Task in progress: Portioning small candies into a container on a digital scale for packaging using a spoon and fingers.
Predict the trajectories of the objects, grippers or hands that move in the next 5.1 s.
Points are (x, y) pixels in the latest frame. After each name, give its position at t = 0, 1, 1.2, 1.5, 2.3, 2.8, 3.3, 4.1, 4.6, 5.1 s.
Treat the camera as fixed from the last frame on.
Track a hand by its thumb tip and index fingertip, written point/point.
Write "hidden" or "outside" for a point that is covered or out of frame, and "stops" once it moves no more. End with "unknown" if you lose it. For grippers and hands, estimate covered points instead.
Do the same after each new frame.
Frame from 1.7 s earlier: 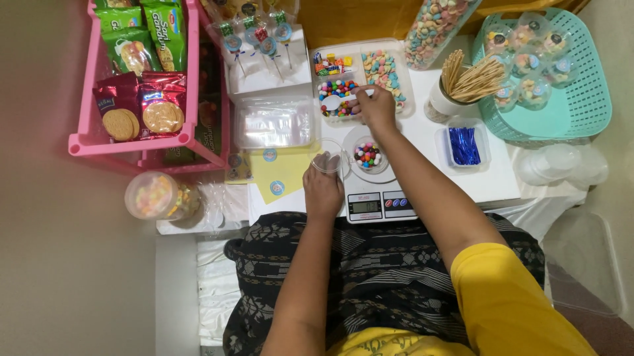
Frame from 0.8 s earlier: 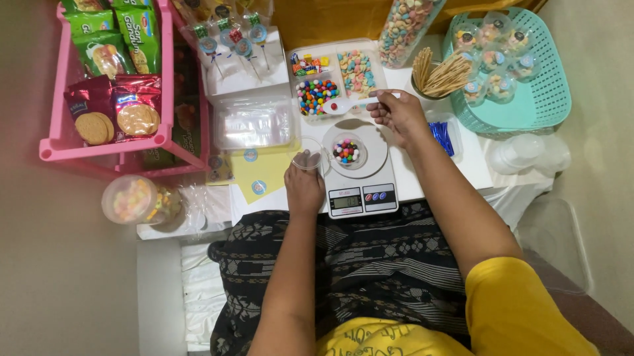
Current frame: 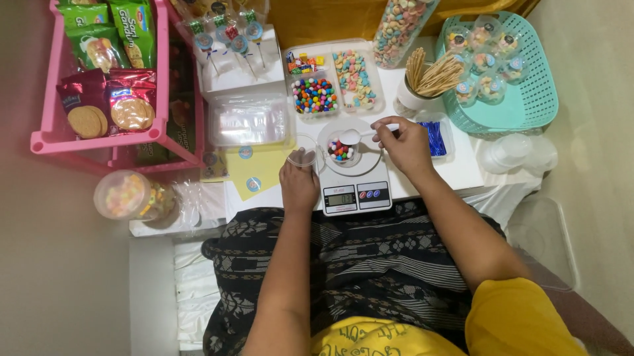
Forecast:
white plastic spoon: (366, 133) (341, 82) (339, 87) (336, 79) (332, 91) (335, 88) (335, 93) (326, 99) stops
right hand: (380, 129)/(376, 126) (344, 76)/(342, 74) (340, 87)/(340, 85) (338, 81)/(336, 78) (335, 93)/(331, 90) (348, 87)/(346, 84) (345, 92)/(341, 91) (336, 96)/(333, 94) (350, 94)/(346, 100) (352, 92)/(349, 99)

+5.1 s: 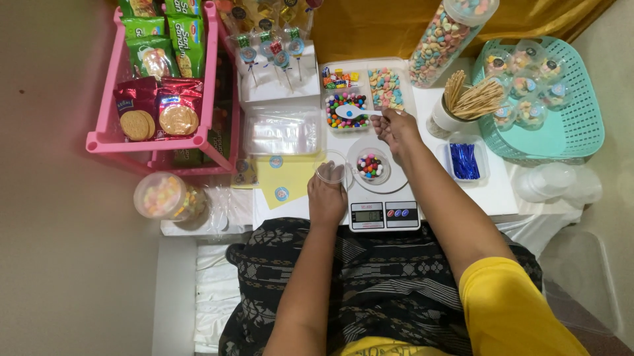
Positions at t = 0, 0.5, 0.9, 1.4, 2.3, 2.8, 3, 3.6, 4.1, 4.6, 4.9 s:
white plastic spoon: (364, 112) (394, 137) (403, 158) (393, 159) (362, 112) (364, 105) (367, 109) (375, 114) (386, 114) (405, 152) (400, 154)
blue round candy: (350, 114) (372, 138) hidden hidden hidden hidden hidden hidden hidden hidden hidden
right hand: (385, 108)/(382, 114) (416, 133)/(409, 133) (416, 162)/(411, 157) (403, 159)/(400, 155) (368, 113)/(362, 110) (371, 106)/(367, 101) (375, 107)/(371, 106) (393, 111)/(389, 111) (408, 108)/(405, 110) (425, 142)/(422, 141) (420, 144)/(417, 144)

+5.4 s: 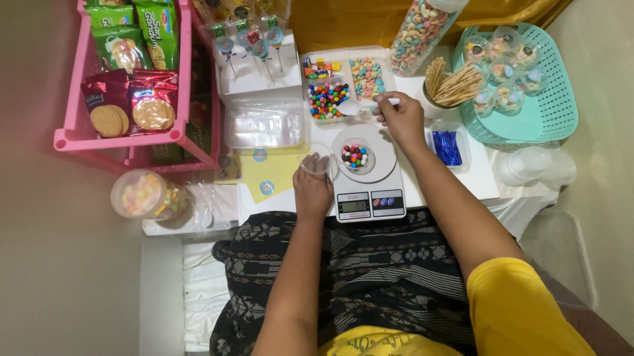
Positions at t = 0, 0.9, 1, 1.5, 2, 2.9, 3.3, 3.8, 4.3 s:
white plastic spoon: (365, 105) (342, 98) (343, 99) (356, 101) (379, 127) (384, 149) (382, 154) (383, 142) (355, 97)
yellow round candy: hidden hidden hidden (331, 102) (353, 129) hidden hidden hidden hidden
right hand: (380, 100)/(379, 99) (351, 96)/(349, 92) (355, 95)/(351, 93) (378, 97)/(374, 98) (408, 121)/(402, 120) (407, 146)/(402, 142) (398, 153)/(394, 149) (396, 140)/(393, 136) (365, 98)/(362, 93)

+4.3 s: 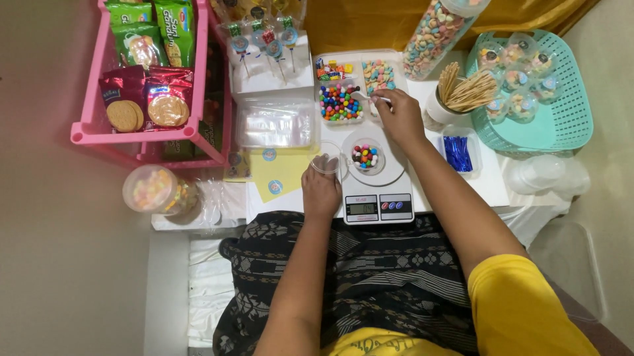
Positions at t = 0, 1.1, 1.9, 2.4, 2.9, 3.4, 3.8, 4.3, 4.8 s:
right hand: (377, 99)/(374, 95) (363, 99)/(356, 96) (366, 90)/(361, 89) (363, 95)/(357, 93) (371, 93)/(368, 90) (370, 96)/(365, 92) (370, 104)/(366, 103) (393, 99)/(388, 98) (384, 93)/(380, 93)

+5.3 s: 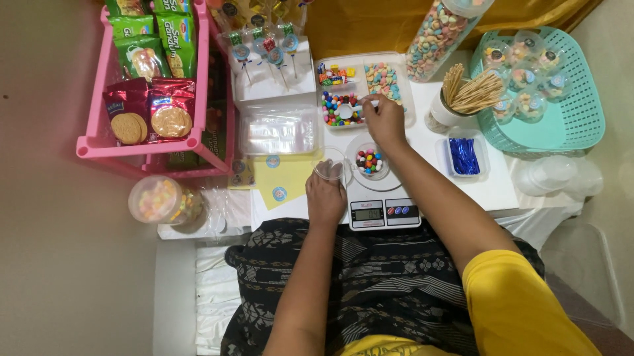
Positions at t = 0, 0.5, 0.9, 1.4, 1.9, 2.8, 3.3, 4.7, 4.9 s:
white plastic spoon: (357, 108) (362, 111) (370, 111) (404, 146) (401, 163) (372, 122) (367, 97) (366, 106) (369, 109)
right hand: (366, 104)/(362, 105) (386, 107)/(378, 107) (394, 105)/(386, 107) (436, 143)/(428, 141) (426, 162)/(419, 159) (381, 124)/(376, 119) (376, 95)/(373, 93) (383, 100)/(380, 101) (388, 105)/(385, 106)

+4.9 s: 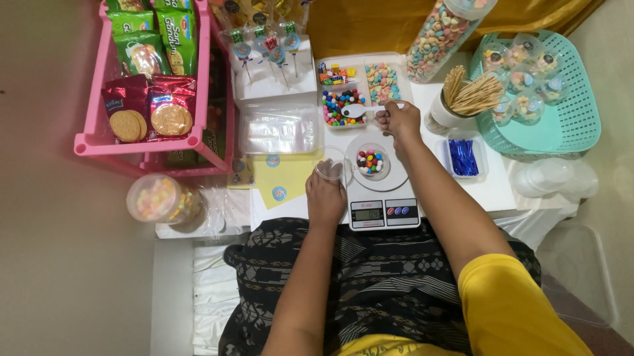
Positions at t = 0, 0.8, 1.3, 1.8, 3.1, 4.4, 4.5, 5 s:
white plastic spoon: (369, 109) (400, 139) (407, 164) (400, 149) (355, 102) (365, 110) (370, 111) (399, 144)
dark brown round candy: (346, 113) (374, 140) hidden hidden hidden hidden hidden hidden
blue round candy: hidden hidden hidden hidden hidden (340, 112) (344, 112) (370, 147)
right hand: (389, 104)/(385, 105) (428, 137)/(421, 135) (429, 165)/(423, 162) (416, 147)/(409, 145) (364, 98)/(361, 97) (389, 105)/(383, 107) (395, 106)/(390, 107) (424, 141)/(418, 139)

